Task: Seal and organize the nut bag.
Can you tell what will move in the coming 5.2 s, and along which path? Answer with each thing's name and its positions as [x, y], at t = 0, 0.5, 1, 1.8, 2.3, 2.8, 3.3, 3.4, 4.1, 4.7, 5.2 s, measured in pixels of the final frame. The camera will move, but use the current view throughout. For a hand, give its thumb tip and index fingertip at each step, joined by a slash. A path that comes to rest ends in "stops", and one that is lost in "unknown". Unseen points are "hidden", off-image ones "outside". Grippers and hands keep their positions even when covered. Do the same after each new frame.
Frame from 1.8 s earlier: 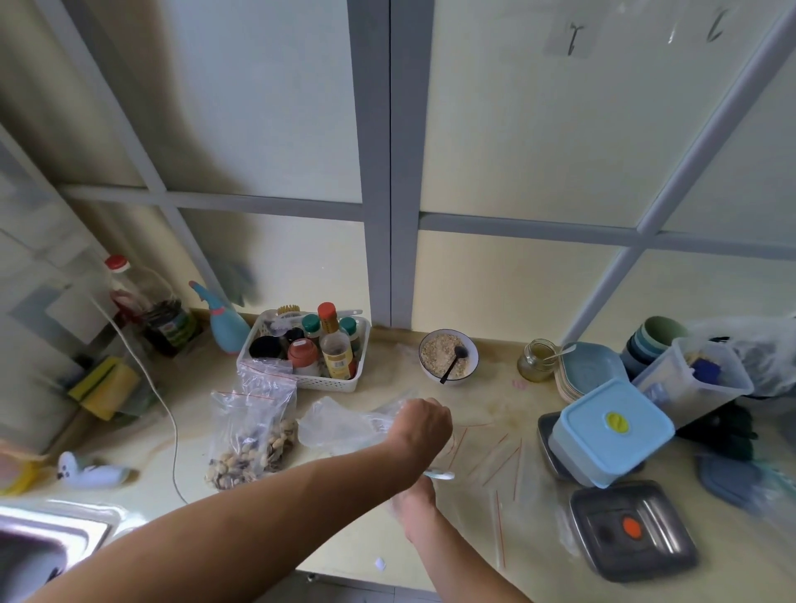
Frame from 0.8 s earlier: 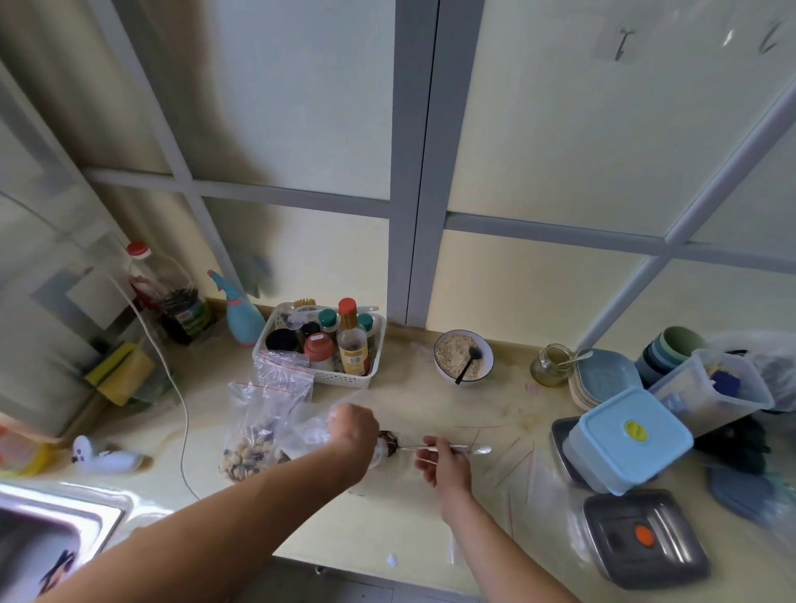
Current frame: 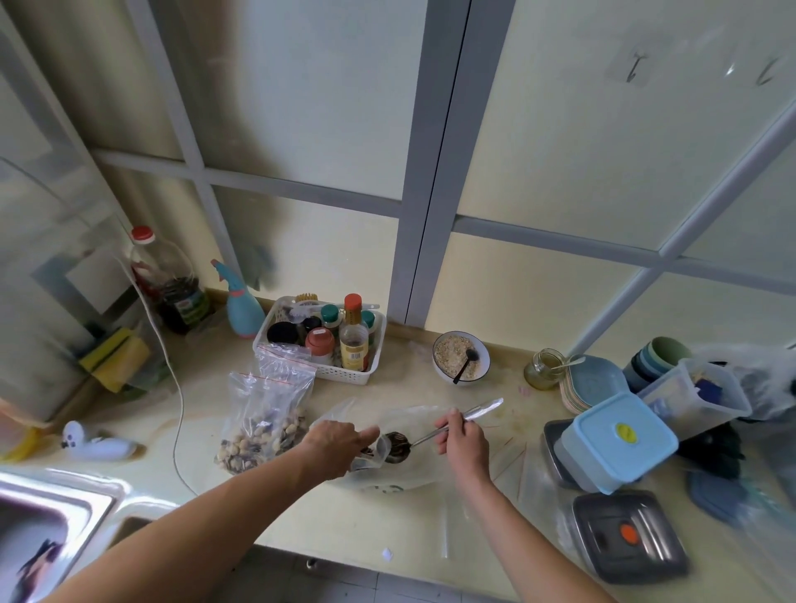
long metal spoon: [442, 430] [441, 437] [387, 436] [383, 438] [399, 439] [393, 430] [421, 448] [434, 454] [440, 429] [400, 434] [403, 434]
small zip bag of dark seeds and nuts: [367, 455] [359, 455] [358, 462] [360, 452] [354, 446] [357, 432] [380, 431] [385, 430] [420, 428] [383, 458] [356, 482]
translucent plastic bag with green print: [398, 460] [398, 460] [398, 460] [398, 460] [385, 437] [371, 410] [382, 387] [393, 385] [416, 395] [394, 481] [386, 474]
left hand: [348, 446]/[372, 419] [349, 434]/[338, 436] [340, 448]/[343, 428] [340, 440]/[337, 427] [330, 449]/[328, 437] [343, 411]/[313, 401] [403, 403]/[382, 383] [420, 411]/[396, 401] [407, 404]/[379, 377] [341, 499]/[336, 500] [344, 454]/[342, 444]
right hand: [456, 411]/[437, 430] [463, 416]/[445, 435] [398, 424]/[388, 439] [393, 441]/[388, 445] [403, 437]/[400, 441] [394, 439]/[391, 438] [412, 443]/[397, 446] [415, 457]/[403, 471] [447, 432]/[436, 435] [412, 434]/[402, 433] [410, 435]/[398, 430]

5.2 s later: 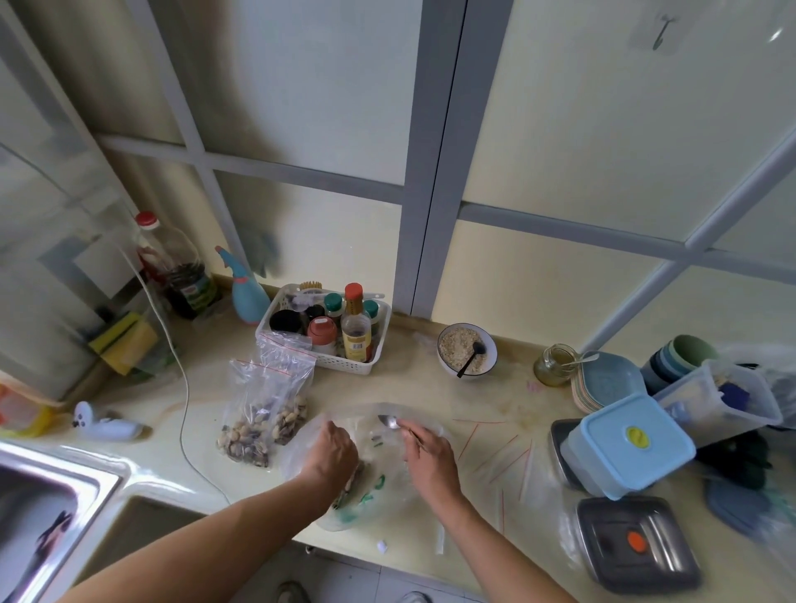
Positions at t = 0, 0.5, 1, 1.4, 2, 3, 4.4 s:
long metal spoon: [400, 428] [403, 418] [383, 442] [401, 425] [429, 417] [440, 443] [399, 428]
small zip bag of dark seeds and nuts: [351, 474] [352, 455] [353, 436] [354, 421] [379, 430] [418, 438] [363, 350]
translucent plastic bag with green print: [371, 472] [362, 446] [368, 429] [367, 440] [380, 445] [388, 443] [388, 443]
left hand: [340, 446]/[340, 436] [336, 420]/[335, 391] [325, 401]/[320, 390] [336, 400]/[340, 391] [378, 425]/[387, 406] [421, 412]/[421, 414] [333, 344]/[327, 340]
right hand: [406, 429]/[395, 424] [412, 432]/[403, 423] [389, 447]/[382, 446] [411, 421]/[399, 437] [469, 411]/[471, 407] [468, 446]/[456, 432] [382, 330]/[373, 327]

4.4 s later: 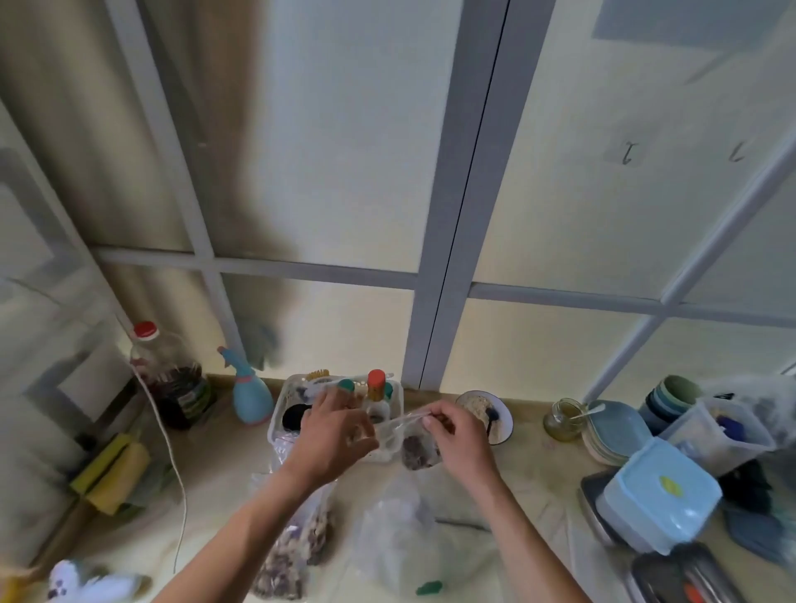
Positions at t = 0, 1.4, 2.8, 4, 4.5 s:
small zip bag of dark seeds and nuts: [410, 443] [403, 421] [401, 409] [397, 427] [412, 441]
left hand: [379, 441]/[370, 437] [396, 398]/[398, 396] [399, 401]/[403, 413] [392, 423]/[397, 430] [395, 435]/[397, 443]
right hand: [426, 418]/[418, 417] [460, 449]/[442, 423] [426, 408]/[425, 406] [427, 436]/[432, 439] [431, 433]/[431, 439]

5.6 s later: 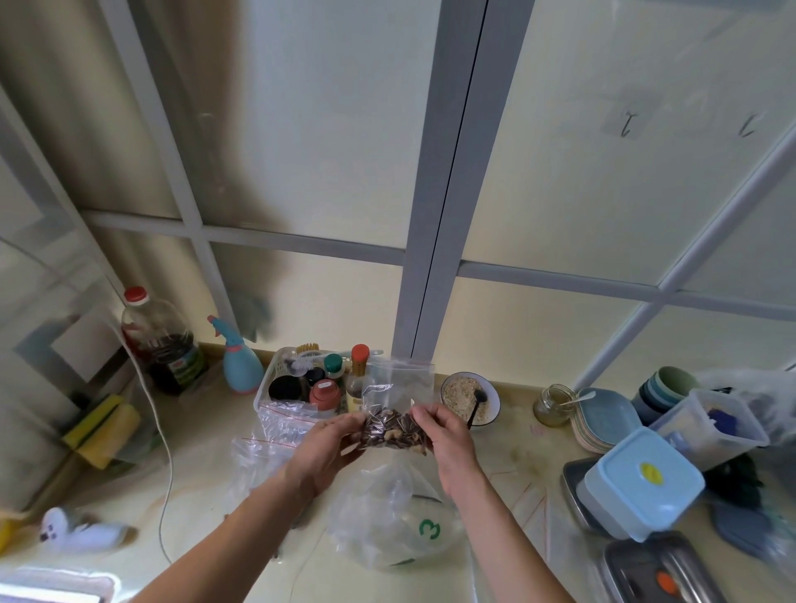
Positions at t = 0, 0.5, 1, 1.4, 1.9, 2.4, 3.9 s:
small zip bag of dark seeds and nuts: [396, 413] [391, 417] [388, 425] [388, 439] [382, 432] [384, 458] [407, 442]
left hand: [366, 421]/[372, 420] [388, 415]/[392, 414] [388, 422]/[392, 432] [385, 423]/[394, 436] [380, 420]/[387, 413] [387, 443]/[397, 443] [401, 407]/[407, 406]
right hand: [411, 411]/[410, 416] [408, 410]/[408, 414] [397, 421]/[401, 425] [399, 425]/[402, 428] [405, 413]/[420, 403] [385, 440]/[369, 427] [415, 408]/[408, 405]

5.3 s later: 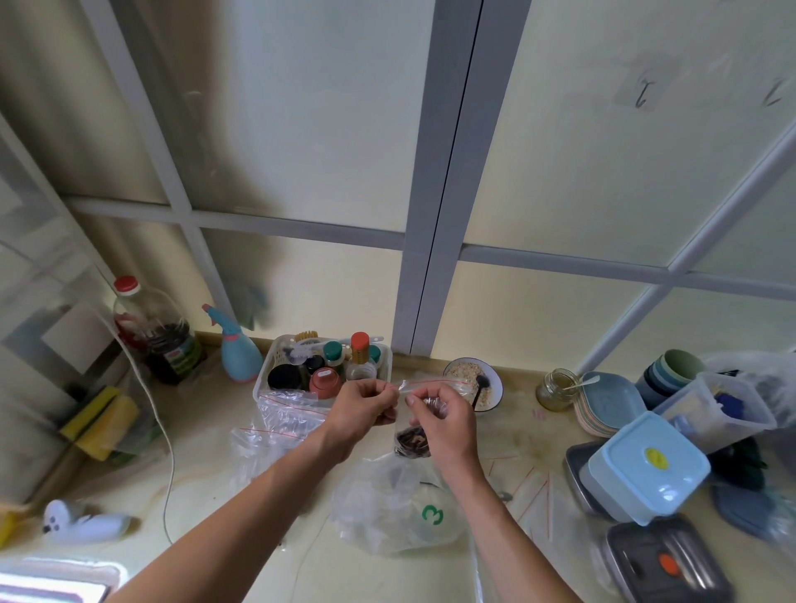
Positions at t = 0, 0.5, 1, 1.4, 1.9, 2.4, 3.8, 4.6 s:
small zip bag of dark seeds and nuts: [415, 426] [414, 426] [415, 423] [413, 405] [391, 419] [397, 423] [398, 432] [395, 421]
left hand: [398, 391]/[397, 403] [399, 389]/[398, 403] [403, 387]/[403, 399] [393, 371]/[396, 385] [406, 385]/[408, 389] [402, 384]/[406, 396] [395, 391]/[393, 404] [375, 384]/[379, 393]
right hand: [412, 398]/[414, 399] [409, 397]/[411, 398] [409, 396]/[410, 394] [416, 375]/[449, 349] [412, 390]/[413, 388] [407, 391]/[413, 395] [418, 403]/[420, 412] [445, 404]/[447, 412]

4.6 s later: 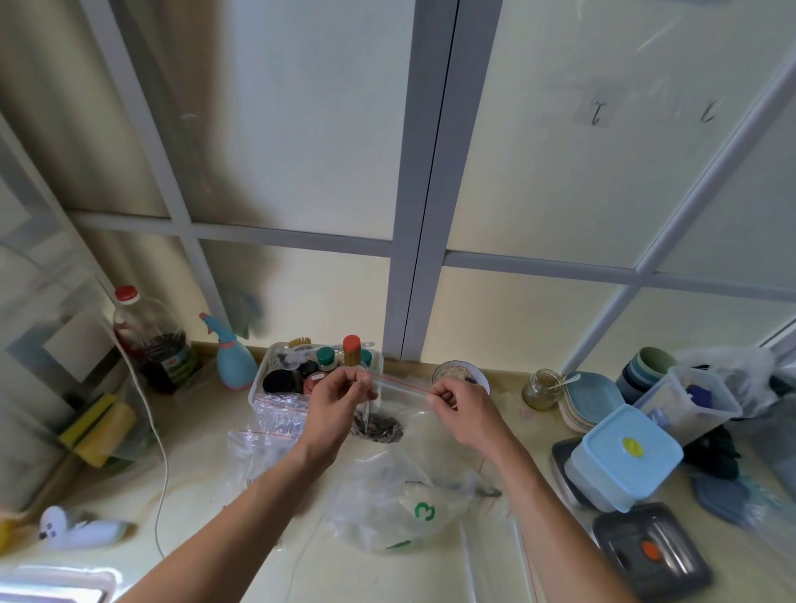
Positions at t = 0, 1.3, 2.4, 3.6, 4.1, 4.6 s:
small zip bag of dark seeds and nuts: [386, 414] [392, 435] [406, 453] [366, 470] [360, 456] [366, 439]
left hand: [366, 379]/[370, 388] [404, 398]/[400, 403] [390, 434]/[386, 441] [366, 446]/[361, 453] [359, 425]/[361, 431] [348, 411]/[350, 416]
right hand: [432, 397]/[434, 405] [409, 397]/[411, 402] [422, 416]/[419, 419] [374, 449]/[377, 450] [369, 432]/[371, 435] [399, 427]/[400, 430]

